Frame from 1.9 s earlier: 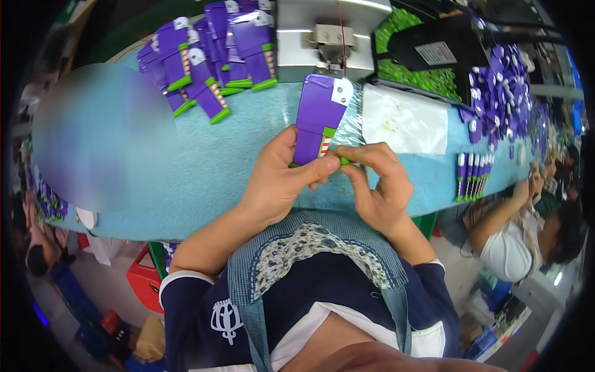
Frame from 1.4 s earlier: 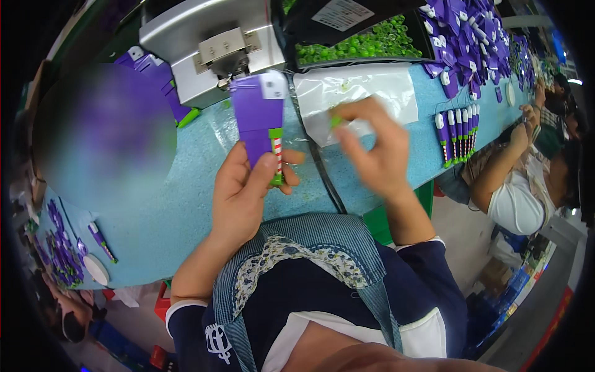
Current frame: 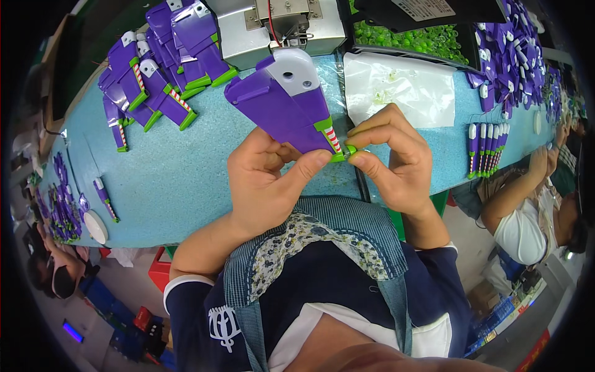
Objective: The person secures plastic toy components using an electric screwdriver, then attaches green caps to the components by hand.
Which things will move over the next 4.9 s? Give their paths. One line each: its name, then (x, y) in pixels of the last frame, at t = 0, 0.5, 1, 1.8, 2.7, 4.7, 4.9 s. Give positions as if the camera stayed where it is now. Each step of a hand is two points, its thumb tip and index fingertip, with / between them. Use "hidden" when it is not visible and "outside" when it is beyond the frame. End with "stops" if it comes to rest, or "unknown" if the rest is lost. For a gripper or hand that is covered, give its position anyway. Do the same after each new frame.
purple toy component: (286, 107) (272, 115) (118, 125) (230, 111) (224, 109) (168, 126) (215, 113)
purple toy component: (128, 73) (128, 73) (128, 73) (276, 111) (284, 99) (194, 120) (238, 117)
purple toy component: (165, 95) (165, 95) (165, 95) (165, 95) (165, 95) (218, 114) (281, 114)
small green cap: (351, 150) (320, 163) hidden hidden hidden hidden hidden
small green cap: hidden hidden hidden (314, 146) (414, 74) hidden hidden
small green cap: hidden hidden hidden hidden hidden (319, 132) (317, 152)
left hand: (323, 158)/(314, 125) (300, 165)/(290, 133) (147, 112)/(140, 124) (303, 142)/(292, 116) (274, 135)/(281, 114) (237, 144)/(229, 117) (300, 153)/(295, 128)
right hand: (348, 160)/(355, 147) (320, 168)/(325, 158) (323, 101)/(319, 93) (318, 153)/(320, 125) (418, 80)/(423, 76) (324, 136)/(318, 122) (319, 158)/(322, 133)

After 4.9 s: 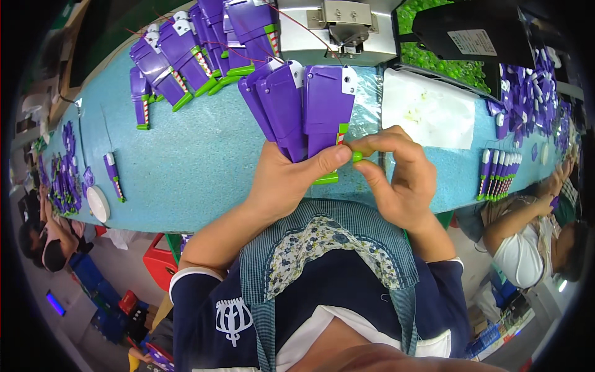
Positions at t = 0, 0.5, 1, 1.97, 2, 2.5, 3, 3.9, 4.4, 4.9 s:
purple toy component: (258, 104) (241, 102) (245, 100) (226, 105) (223, 105) (180, 117) (141, 79) (234, 98) (229, 81) (220, 100)
purple toy component: (284, 112) (273, 104) (282, 103) (261, 121) (257, 121) (198, 118) (151, 76) (251, 103) (255, 91) (247, 108)
purple toy component: (328, 116) (336, 112) (343, 112) (324, 112) (320, 112) (228, 114) (165, 76) (277, 113) (291, 109) (283, 122)
purple toy component: hidden hidden hidden hidden hidden (183, 53) (183, 53) (328, 104) (338, 98) (337, 98)
small green cap: (357, 157) (428, 114) (441, 101) (359, 166) (358, 168) hidden hidden hidden hidden hidden
small green cap: hidden hidden hidden hidden hidden hidden hidden (355, 157) (449, 102) (431, 121)
left hand: (340, 156)/(335, 131) (331, 141)/(326, 115) (322, 139)/(320, 115) (335, 162)/(332, 139) (333, 163)/(329, 139) (266, 145)/(269, 121) (195, 81)/(177, 93) (344, 154)/(334, 119) (320, 137)/(315, 111) (327, 154)/(324, 120)
right hand: (357, 163)/(367, 140) (422, 126)/(429, 117) (440, 109)/(444, 103) (357, 173)/(365, 166) (356, 174)/(364, 167) (355, 142)/(355, 134) (351, 145)/(346, 137) (355, 163)/(366, 143) (445, 109)/(451, 104) (427, 130)/(432, 119)

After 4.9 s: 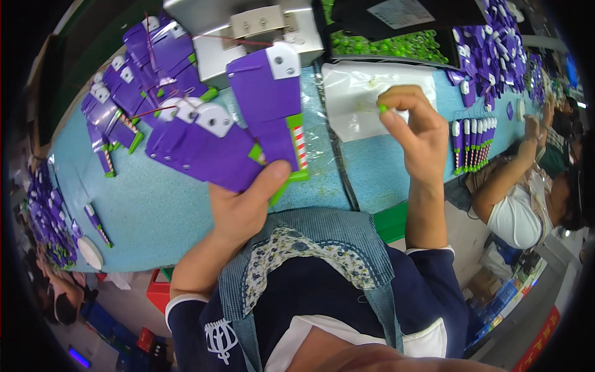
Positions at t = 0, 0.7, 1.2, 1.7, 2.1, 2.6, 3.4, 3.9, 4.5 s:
purple toy component: (161, 141) (161, 166) (118, 151) hidden hidden hidden hidden hidden hidden
purple toy component: (184, 144) (186, 165) (132, 153) hidden hidden hidden hidden hidden hidden
purple toy component: (218, 151) (228, 171) (146, 153) hidden hidden hidden hidden hidden hidden
purple toy component: (271, 110) (266, 117) (168, 149) (100, 15) hidden hidden hidden hidden hidden
purple toy component: hidden hidden hidden (111, 119) (111, 119) (120, 123) (274, 121) (262, 114) (257, 125)
small green cap: (382, 108) (318, 169) hidden hidden hidden hidden hidden hidden hidden
small green cap: hidden hidden hidden hidden hidden (306, 119) (310, 166) (395, 78) (339, 155)
left hand: (274, 169)/(265, 134) (290, 168)/(280, 153) (209, 180)/(208, 157) (109, 3)/(113, 6) (92, 22)/(89, 31) (131, 133)/(124, 139) (294, 158)/(287, 138) (264, 144)/(277, 127) (303, 170)/(285, 131)
right hand: (380, 118)/(383, 106) (315, 182)/(319, 166) (292, 147)/(290, 136) (291, 133)/(285, 127) (300, 125)/(292, 117) (315, 124)/(310, 115) (316, 170)/(321, 154) (398, 84)/(402, 79) (338, 164)/(339, 149)

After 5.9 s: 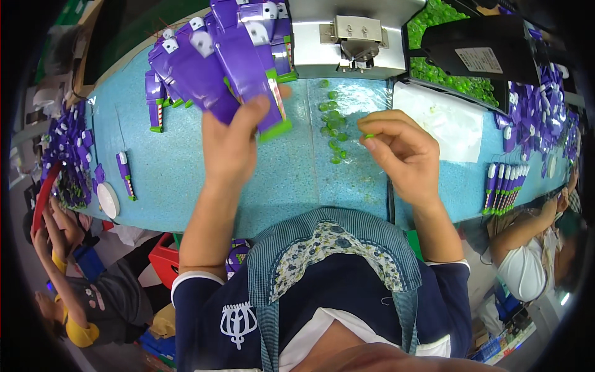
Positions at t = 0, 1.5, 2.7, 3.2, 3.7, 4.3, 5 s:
purple toy component: (200, 76) (275, 132) (203, 53) (173, 81) (267, 109) (229, 103) (217, 136)
purple toy component: (251, 76) (336, 109) (216, 53) (198, 80) (293, 117) (279, 113) (273, 144)
purple toy component: hidden hidden (254, 44) (241, 66) (341, 123) (338, 109) (330, 114)
small green cap: (368, 136) (419, 151) hidden hidden hidden hidden hidden
small green cap: hidden hidden hidden (373, 143) (365, 167) (450, 111) (385, 167)
left hand: (272, 100)/(261, 76) (352, 162)/(351, 139) (258, 77)/(228, 80) (282, 107)/(268, 81) (355, 162)/(351, 140) (328, 153)/(328, 126) (352, 173)/(351, 149)
right hand: (367, 144)/(364, 126) (416, 158)/(419, 147) (352, 147)/(347, 140) (374, 151)/(375, 126) (365, 172)/(376, 149) (451, 117)/(457, 113) (385, 176)/(387, 164)

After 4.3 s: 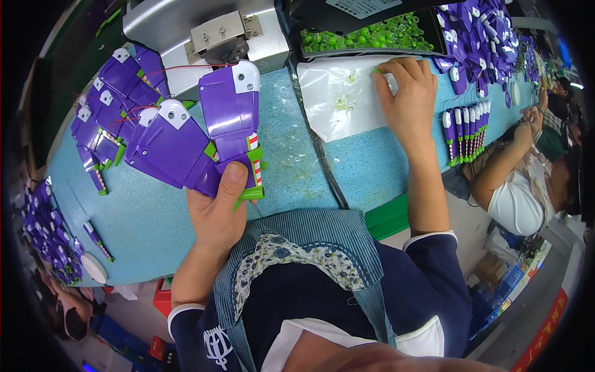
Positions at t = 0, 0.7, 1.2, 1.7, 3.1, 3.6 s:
purple toy component: (144, 149) (141, 188) (125, 176) (83, 148) (132, 161) (130, 159)
purple toy component: (177, 149) (186, 178) (145, 174) (92, 143) (149, 162) (146, 161)
purple toy component: (232, 121) (226, 129) (177, 147) (103, 139) (175, 163) (171, 161)
small green cap: (377, 71) (303, 162) hidden hidden hidden hidden
small green cap: hidden hidden hidden hidden (326, 125) (370, 73)
left hand: (236, 170)/(232, 141) (271, 180)/(260, 156) (227, 181)/(214, 148) (142, 131)/(133, 142) (247, 181)/(235, 149) (223, 186)/(224, 152)
right hand: (381, 77)/(386, 71) (306, 172)/(304, 159) (288, 161)/(289, 153) (277, 169)/(270, 167) (329, 136)/(332, 120) (374, 80)/(379, 73)

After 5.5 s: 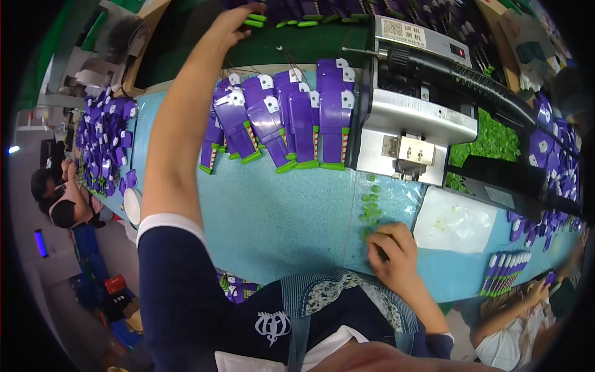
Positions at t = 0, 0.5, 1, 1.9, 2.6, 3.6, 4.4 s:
purple toy component: (236, 123) (236, 123) (256, 143) (401, 218) (389, 224) (235, 163) (323, 205)
purple toy component: (271, 132) (271, 132) (271, 132) (271, 132) (271, 132) (271, 132) (357, 207)
small green cap: hidden hidden (403, 237) (474, 211) (424, 252) hidden hidden
small green cap: hidden hidden hidden hidden hidden (370, 234) (392, 247)
left hand: (260, 9)/(258, 12) (244, 90)/(221, 84) (261, 156)/(264, 150) (377, 236)/(387, 226) (394, 257)/(399, 233) (267, 163)/(262, 168) (359, 237)/(360, 215)
right hand: (373, 246)/(372, 240) (398, 233)/(392, 222) (401, 241)/(405, 228) (473, 216)/(479, 213) (419, 259)/(424, 248) (379, 237)/(378, 232) (388, 253)/(396, 242)

